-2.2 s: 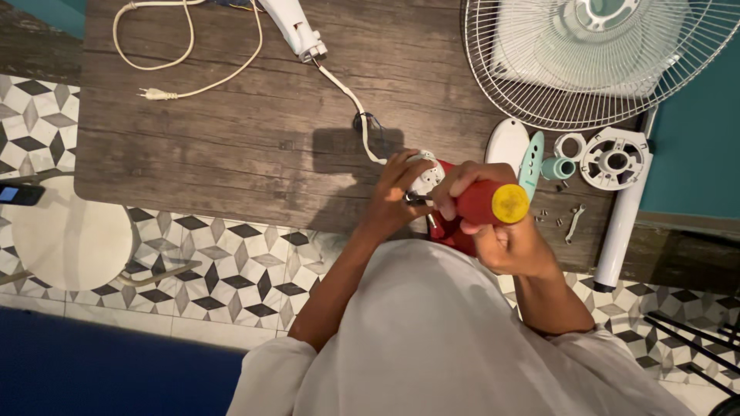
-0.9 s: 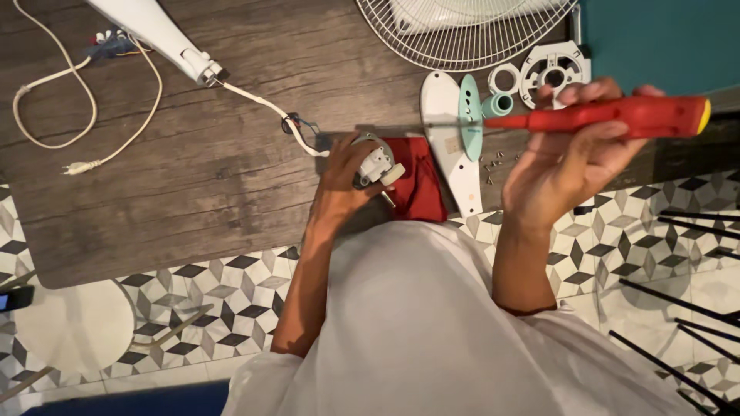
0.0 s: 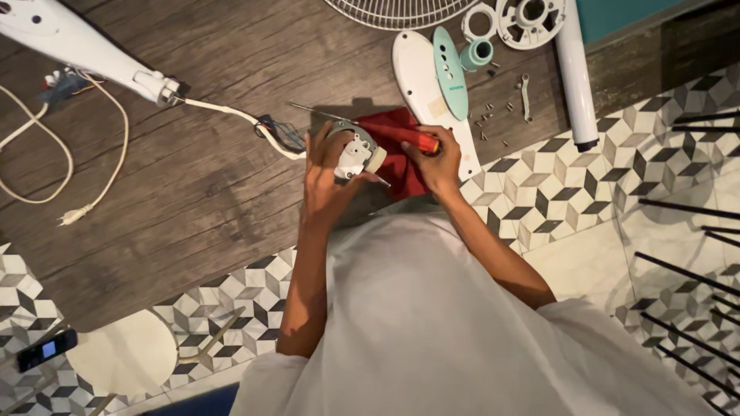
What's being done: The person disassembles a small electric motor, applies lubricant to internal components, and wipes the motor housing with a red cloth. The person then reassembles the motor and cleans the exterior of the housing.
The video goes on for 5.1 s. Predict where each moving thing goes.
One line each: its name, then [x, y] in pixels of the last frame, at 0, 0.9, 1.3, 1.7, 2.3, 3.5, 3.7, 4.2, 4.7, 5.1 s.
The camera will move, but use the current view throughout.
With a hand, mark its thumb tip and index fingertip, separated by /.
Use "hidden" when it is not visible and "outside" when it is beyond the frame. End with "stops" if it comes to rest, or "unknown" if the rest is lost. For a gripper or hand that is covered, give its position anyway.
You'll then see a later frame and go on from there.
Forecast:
red screwdriver with yellow cap: [379, 128] [374, 103] stops
small electric fan motor: [353, 153] [379, 158] [375, 161] [368, 157] [367, 158] [378, 145] [373, 147] [328, 137] [295, 128] [302, 121]
red cloth: [395, 157] [395, 157] [395, 157] [395, 157] [395, 157] [395, 157] [401, 133] [388, 139] [374, 130] [376, 128]
left hand: [375, 174]/[349, 136] [400, 173]/[391, 147] [398, 171]/[394, 155] [399, 170]/[391, 149] [395, 175]/[388, 155] [412, 162]/[394, 135] [406, 167]/[385, 140] [357, 144]/[314, 119] [318, 125]/[274, 115] [328, 120]/[285, 104]
right hand: [405, 144]/[419, 128] [400, 177]/[396, 143] [401, 179]/[400, 149] [401, 171]/[394, 150] [402, 142]/[399, 170] [414, 165]/[411, 147] [413, 168]/[411, 146] [399, 179]/[398, 135] [401, 147]/[399, 119] [399, 143]/[395, 112]

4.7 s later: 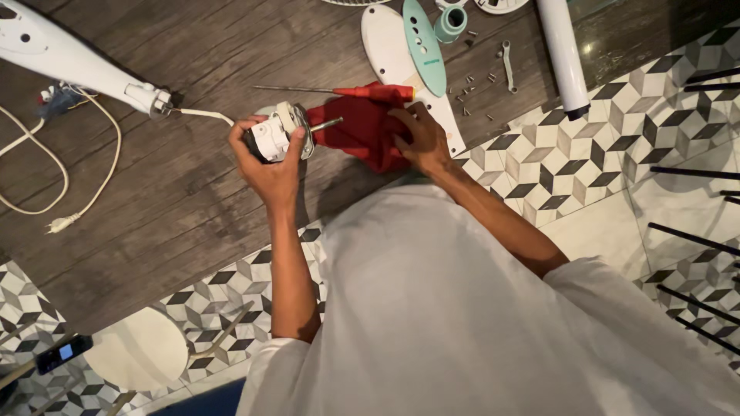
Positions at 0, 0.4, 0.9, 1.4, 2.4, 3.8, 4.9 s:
small electric fan motor: [279, 133] [286, 126] [344, 121] [360, 118] [361, 112] [363, 108] [357, 138]
red cloth: [363, 127] [366, 125] [394, 157] stops
small metal screw: hidden hidden hidden [477, 123] [484, 129] [473, 117] [389, 134]
left hand: [302, 128]/[257, 122] [312, 122]/[267, 111] [373, 126]/[337, 101] [385, 124]/[358, 98] [386, 122]/[362, 88] [386, 117]/[365, 81] [365, 154]/[367, 126]
right hand: [396, 140]/[391, 112] [393, 136]/[386, 105] [478, 122]/[479, 111] [478, 126]/[482, 120] [483, 131]/[497, 123] [471, 125]/[474, 118] [398, 139]/[393, 131]

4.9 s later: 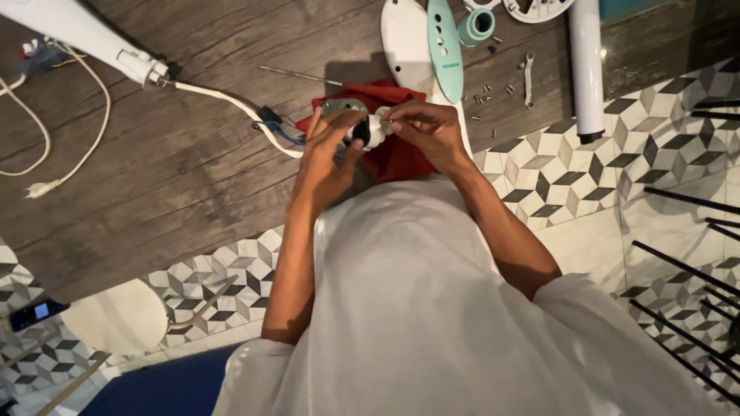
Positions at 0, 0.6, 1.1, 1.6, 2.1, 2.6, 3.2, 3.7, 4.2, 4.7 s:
black capacitor with wires: [265, 117] [265, 117] [265, 117] [265, 117] [265, 117] [265, 117] [265, 117] [265, 117] [265, 117] [249, 128]
left hand: [359, 142]/[363, 112] [363, 148]/[363, 121] [361, 150]/[361, 123] [361, 147]/[361, 121] [363, 146]/[362, 120] [363, 146]/[362, 120] [359, 142]/[360, 117] [356, 143]/[358, 118] [334, 140]/[329, 119] [292, 155]/[263, 130]
right hand: [396, 127]/[392, 118] [392, 133]/[388, 126] [389, 134]/[388, 128] [386, 133]/[388, 122] [380, 126]/[389, 126] [381, 133]/[384, 124] [379, 125]/[386, 124] [398, 129]/[381, 124] [384, 130]/[382, 125] [387, 134]/[383, 127]

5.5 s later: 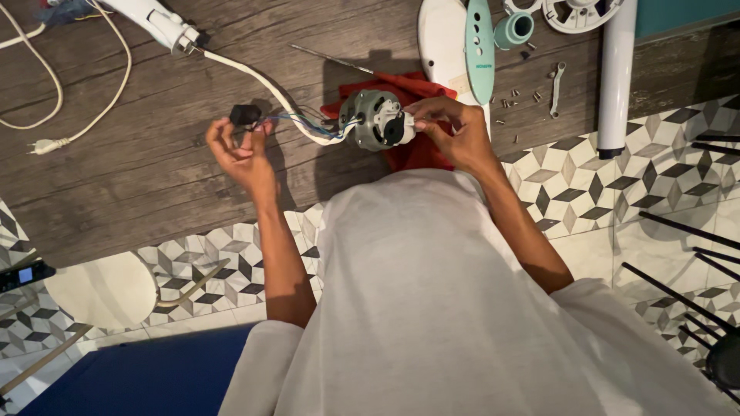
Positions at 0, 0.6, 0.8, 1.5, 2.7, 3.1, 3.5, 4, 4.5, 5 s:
black capacitor with wires: [245, 116] [355, 110] [392, 118] [433, 109] [429, 109] [431, 106] [430, 109] [428, 110] [390, 105] [349, 122]
left hand: [262, 128]/[225, 119] [351, 121]/[352, 93] [376, 117]/[399, 103] [416, 114]/[428, 92] [404, 110]/[423, 93] [415, 116]/[416, 94] [422, 123]/[427, 99] [424, 127]/[424, 99] [388, 114]/[379, 96] [347, 132]/[340, 115]
right hand: [418, 124]/[417, 117] [419, 128]/[417, 120] [421, 124]/[417, 115] [433, 127]/[430, 104] [432, 125]/[432, 112] [434, 121]/[437, 112] [436, 120]/[437, 110] [435, 120]/[436, 112] [431, 128]/[432, 120] [432, 126]/[434, 119]

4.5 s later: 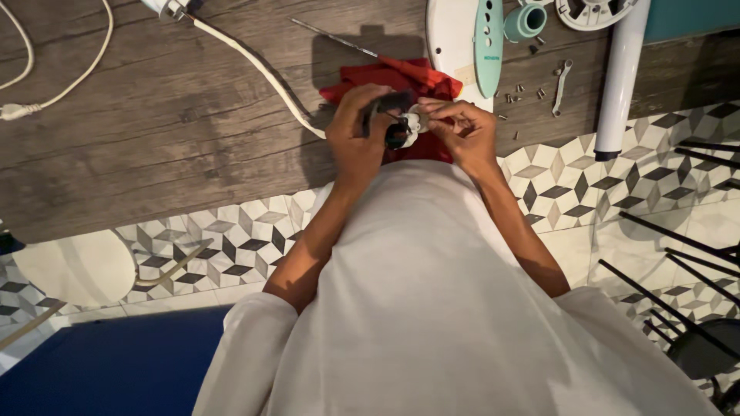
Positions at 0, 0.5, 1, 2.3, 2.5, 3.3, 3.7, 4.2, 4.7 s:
small electric fan motor: [388, 120] [380, 120] [386, 116] [372, 111] [373, 110] [375, 106] [372, 109] stops
black capacitor with wires: [393, 102] [349, 115] [341, 92] [420, 123] [425, 125] [431, 119] [428, 117] stops
left hand: [389, 110]/[382, 90] [344, 125]/[338, 106] [340, 119]/[334, 80] [424, 143]/[428, 99] [424, 145]/[440, 104] [431, 136]/[435, 100] [430, 136]/[432, 96] [425, 133]/[429, 94] [425, 132]/[430, 98]
right hand: [431, 126]/[433, 118] [431, 124]/[435, 117] [431, 115]/[436, 111] [435, 115]/[439, 109] [436, 112]/[439, 105] [443, 110]/[444, 100] [460, 94]/[458, 86] [439, 120]/[436, 107] [434, 123]/[433, 109]

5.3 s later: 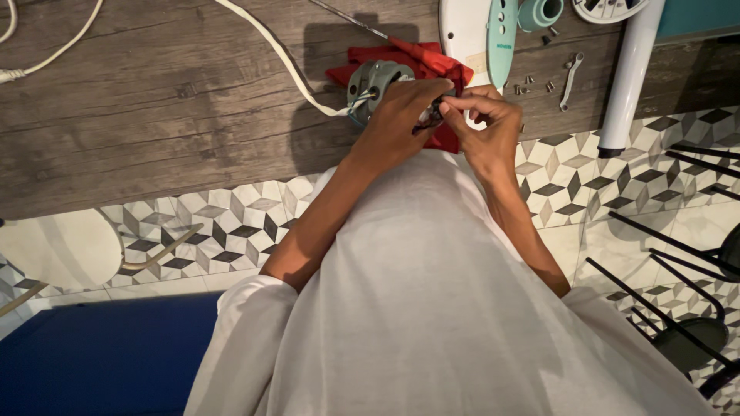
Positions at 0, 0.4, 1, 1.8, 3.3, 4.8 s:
red screwdriver with yellow cap: [400, 43] [400, 43] [400, 43] [400, 43] [400, 43] [545, 60]
right hand: [441, 108]/[445, 96] [440, 114]/[438, 97] [439, 109]/[441, 96] [436, 109]/[440, 99] [436, 126]/[438, 95] [566, 104]/[584, 84]

